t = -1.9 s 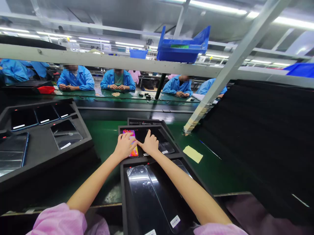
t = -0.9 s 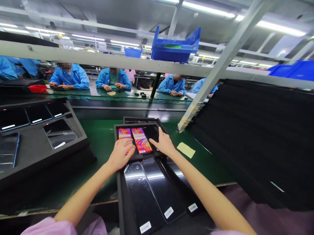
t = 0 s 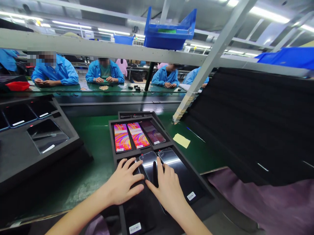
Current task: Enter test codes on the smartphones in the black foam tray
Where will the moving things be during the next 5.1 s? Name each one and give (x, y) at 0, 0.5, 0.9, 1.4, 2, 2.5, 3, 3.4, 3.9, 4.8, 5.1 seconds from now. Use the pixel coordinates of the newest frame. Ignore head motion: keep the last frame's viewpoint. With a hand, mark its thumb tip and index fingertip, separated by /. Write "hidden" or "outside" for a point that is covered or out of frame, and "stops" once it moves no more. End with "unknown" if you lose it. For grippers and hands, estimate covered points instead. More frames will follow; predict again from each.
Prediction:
left hand: (142, 187)/(144, 181) (142, 182)/(145, 175) (138, 172)/(140, 165) (136, 172)/(140, 166) (122, 136)/(125, 141) (127, 158)/(131, 160) (118, 152)/(123, 152) (111, 151)/(118, 153) (115, 153)/(113, 145) (115, 159)/(117, 152) (119, 151)/(120, 147)
right hand: (150, 176)/(157, 159) (158, 171)/(166, 154) (169, 170)/(177, 161) (169, 169)/(177, 156) (166, 131)/(161, 137) (166, 143)/(159, 151) (185, 163)/(180, 174) (157, 142)/(151, 142) (163, 130)/(157, 131) (156, 160)/(149, 159) (145, 146)/(140, 145)

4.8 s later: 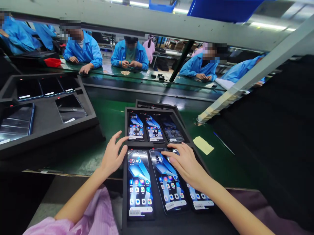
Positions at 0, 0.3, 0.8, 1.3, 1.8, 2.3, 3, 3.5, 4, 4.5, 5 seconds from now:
left hand: (126, 145)/(129, 138) (131, 138)/(132, 134) (122, 139)/(125, 131) (123, 168)/(115, 151) (135, 197)/(121, 163) (134, 190)/(121, 163) (124, 154)/(124, 144) (142, 134)/(142, 132) (138, 127)/(140, 124) (139, 205)/(147, 197) (135, 192)/(145, 182)
right hand: (170, 157)/(161, 154) (160, 139)/(154, 137) (174, 131)/(168, 133) (193, 156)/(179, 153) (182, 213)/(167, 200) (221, 213)/(196, 198) (191, 147)/(177, 146) (170, 130)/(161, 133) (188, 131)/(179, 134) (196, 200)/(177, 190) (217, 204)/(196, 192)

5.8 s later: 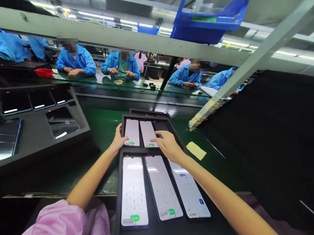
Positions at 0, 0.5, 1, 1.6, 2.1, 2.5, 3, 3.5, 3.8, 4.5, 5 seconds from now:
left hand: (129, 137)/(122, 124) (127, 139)/(121, 124) (127, 134)/(120, 125) (128, 136)/(120, 125) (126, 136)/(119, 124) (148, 143)/(151, 144) (146, 141)/(148, 146) (146, 139)/(148, 139) (146, 139)/(149, 140) (147, 140)/(148, 143) (146, 139)/(148, 140)
right hand: (158, 139)/(150, 143) (143, 138)/(138, 142) (139, 136)/(133, 136) (140, 139)/(135, 142) (151, 134)/(143, 136) (162, 136)/(154, 140) (162, 137)/(155, 143) (161, 135)/(153, 137) (159, 132)/(154, 133) (163, 133)/(155, 139) (161, 135)/(155, 142)

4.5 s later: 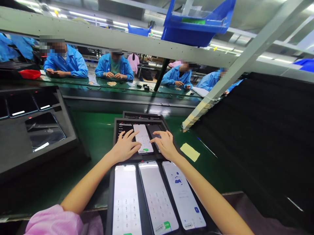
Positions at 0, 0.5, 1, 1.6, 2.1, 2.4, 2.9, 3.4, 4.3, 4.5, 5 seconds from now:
left hand: (139, 146)/(142, 148) (139, 144)/(141, 145) (139, 145)/(140, 147) (139, 145)/(141, 146) (139, 145)/(141, 147) (140, 146)/(139, 151) (142, 145)/(144, 145) (160, 150)/(160, 150) (159, 143)/(158, 143) (158, 142)/(159, 142) (159, 145)/(159, 145)
right hand: (156, 137)/(149, 144) (155, 139)/(149, 147) (153, 139)/(145, 145) (155, 140)/(149, 147) (155, 140)/(148, 148) (155, 140)/(148, 147) (174, 137)/(164, 141) (177, 142)/(168, 146) (171, 140)/(163, 142) (169, 142)/(161, 144) (175, 142)/(168, 148)

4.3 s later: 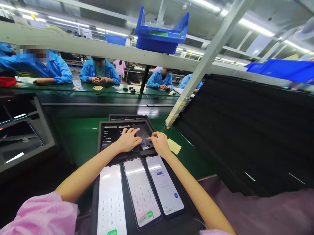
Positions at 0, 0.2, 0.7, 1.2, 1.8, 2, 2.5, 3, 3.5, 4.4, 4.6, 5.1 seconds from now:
left hand: (141, 140)/(141, 141) (141, 140)/(142, 140) (142, 142)/(142, 143) (143, 144)/(143, 146) (142, 143)/(144, 143) (117, 158)/(122, 147) (104, 221)/(93, 184) (101, 220)/(92, 184) (99, 216)/(92, 183) (101, 222)/(95, 183) stops
right hand: (153, 137)/(147, 140) (151, 139)/(145, 142) (156, 138)/(151, 145) (156, 138)/(151, 143) (158, 138)/(152, 141) (161, 162)/(152, 163) (130, 230)/(116, 224) (129, 229)/(116, 223) (122, 231)/(111, 223) (126, 227)/(116, 226) (131, 229)/(119, 222) (130, 229)/(118, 222)

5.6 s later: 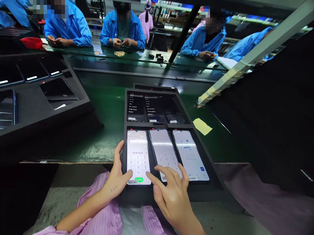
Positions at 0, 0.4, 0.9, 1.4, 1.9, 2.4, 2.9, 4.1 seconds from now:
left hand: (132, 169)/(123, 142) (136, 169)/(141, 152) (164, 188)/(169, 172) (163, 182)/(167, 170) (160, 177)/(164, 166) (166, 182)/(165, 170) (166, 183)/(165, 173) (168, 182)/(166, 174)
right hand: (160, 182)/(148, 175) (203, 181)/(186, 171) (198, 179)/(180, 171) (199, 178)/(181, 169) (194, 174)/(180, 165) (183, 158)/(174, 150) (193, 177)/(177, 171) (194, 175)/(179, 170)

